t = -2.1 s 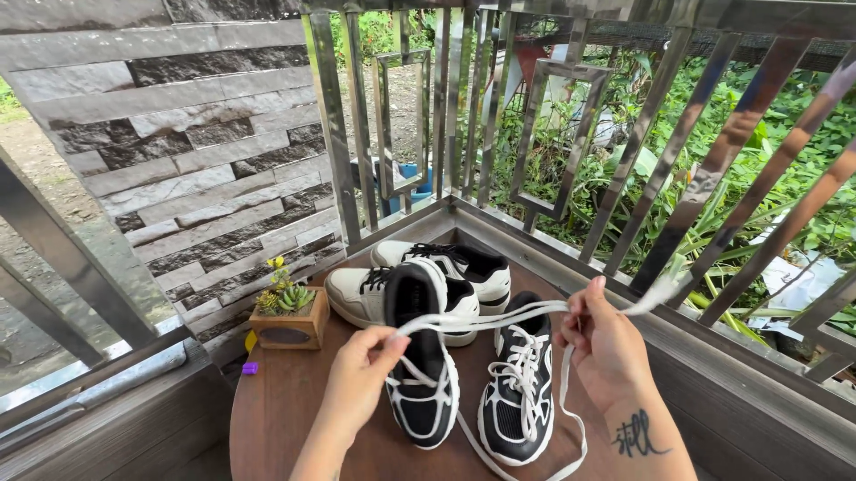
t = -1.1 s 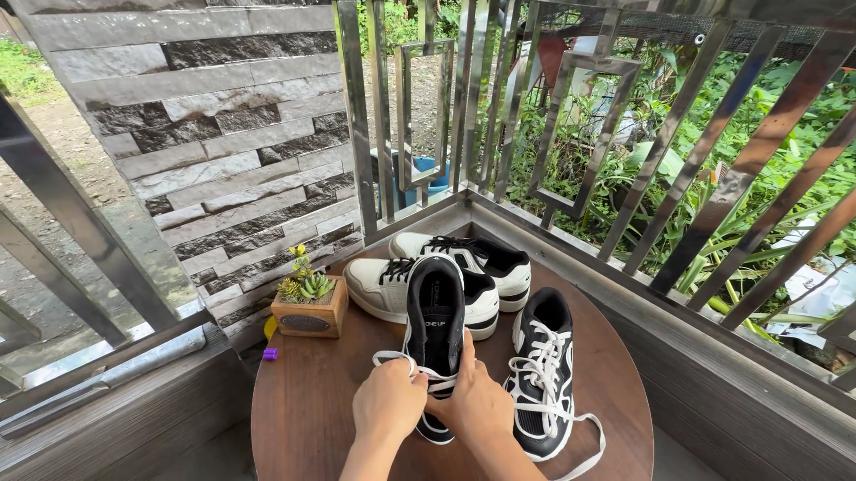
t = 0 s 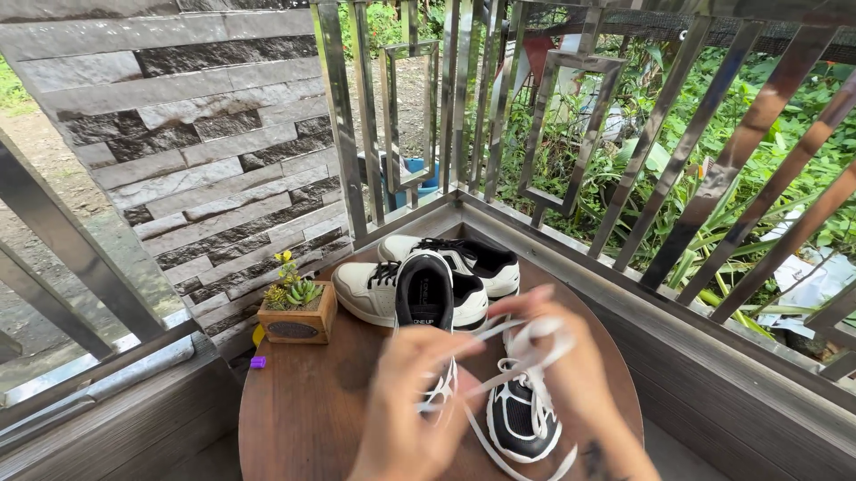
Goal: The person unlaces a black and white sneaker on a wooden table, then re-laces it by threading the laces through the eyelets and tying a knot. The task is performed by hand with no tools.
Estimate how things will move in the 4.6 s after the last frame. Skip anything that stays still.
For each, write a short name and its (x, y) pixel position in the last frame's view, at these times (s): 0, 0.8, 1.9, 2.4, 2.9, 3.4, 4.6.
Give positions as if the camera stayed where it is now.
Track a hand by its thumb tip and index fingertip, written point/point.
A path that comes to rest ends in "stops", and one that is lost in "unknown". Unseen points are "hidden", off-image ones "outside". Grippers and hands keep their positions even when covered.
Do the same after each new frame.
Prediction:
white shoelace: (515, 358) (545, 323) (421, 384) (392, 375) (466, 339) (562, 336) (381, 382)
left hand: (458, 372)/(457, 337) (451, 366)/(446, 362) (401, 376)/(396, 384) (381, 360)/(370, 361) (400, 334)/(390, 297) (493, 407)/(476, 389) (355, 337)/(356, 344)
right hand: (536, 293)/(494, 315) (673, 279)/(669, 275) (412, 414)/(422, 365) (413, 410)/(416, 351) (530, 297)/(519, 325) (712, 275)/(658, 306) (442, 388)/(443, 364)

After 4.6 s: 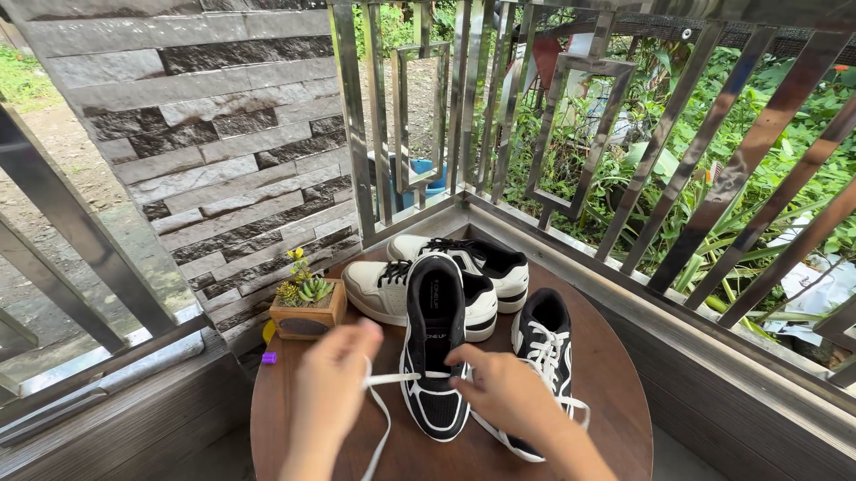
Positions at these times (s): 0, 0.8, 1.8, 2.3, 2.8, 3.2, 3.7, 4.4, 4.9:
black and white sneaker: (435, 347) (434, 346) (433, 349) (437, 349) (437, 344) (429, 343) (425, 342) (411, 343) (404, 346)
white shoelace: (395, 379) (390, 373) (430, 382) (465, 351) (576, 352) (563, 336) (549, 339) (559, 342) (509, 325)
left hand: (370, 335)/(370, 342) (372, 370)/(358, 382) (408, 378)/(398, 379) (406, 341)/(411, 318) (506, 385)/(499, 362) (449, 359)/(445, 351) (472, 385)/(402, 334) (510, 378)/(498, 353) (357, 320)/(373, 341)
right hand: (454, 387)/(455, 364) (427, 414)/(439, 359) (453, 386)/(462, 371) (526, 315)/(515, 322) (666, 282)/(637, 317) (696, 279)/(682, 305) (683, 278)/(670, 308) (639, 274)/(632, 307) (696, 290)/(681, 304)

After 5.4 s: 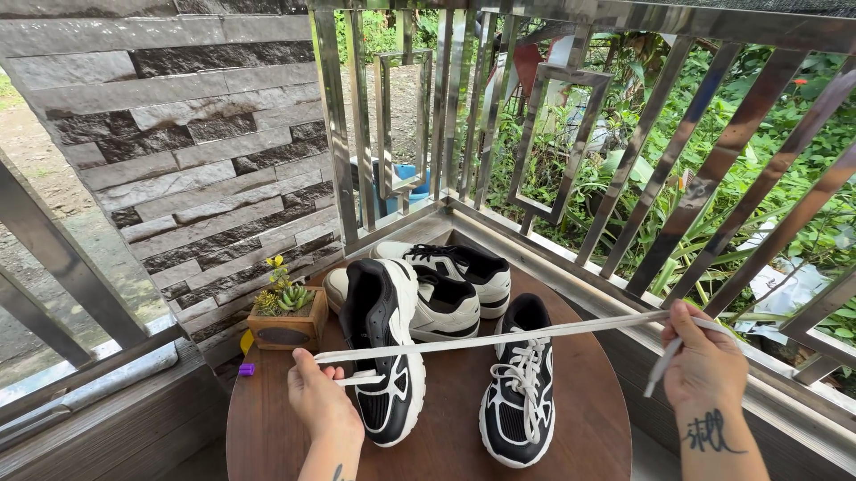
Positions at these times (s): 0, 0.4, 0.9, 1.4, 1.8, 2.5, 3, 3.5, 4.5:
black and white sneaker: (384, 350) (380, 349) (379, 338) (384, 350) (380, 348) (427, 345) (447, 358) (452, 353) (453, 315)
white shoelace: (488, 339) (502, 357) (453, 398) (435, 400) (403, 394) (395, 376) (358, 361) (373, 433) (437, 373)
left hand: (295, 350)/(317, 359) (303, 343)/(324, 356) (431, 354)/(425, 351) (358, 348)/(362, 334) (376, 378)/(368, 373) (346, 356)/(385, 365) (257, 329)/(293, 338) (334, 352)/(333, 349) (440, 395)/(423, 370)
right hand: (683, 307)/(681, 305) (714, 334)/(717, 335) (473, 358)/(468, 348) (528, 307)/(521, 299) (454, 348)/(457, 347) (453, 358)/(456, 376) (480, 347)/(487, 373) (480, 340)/(487, 367) (482, 327)/(468, 360)

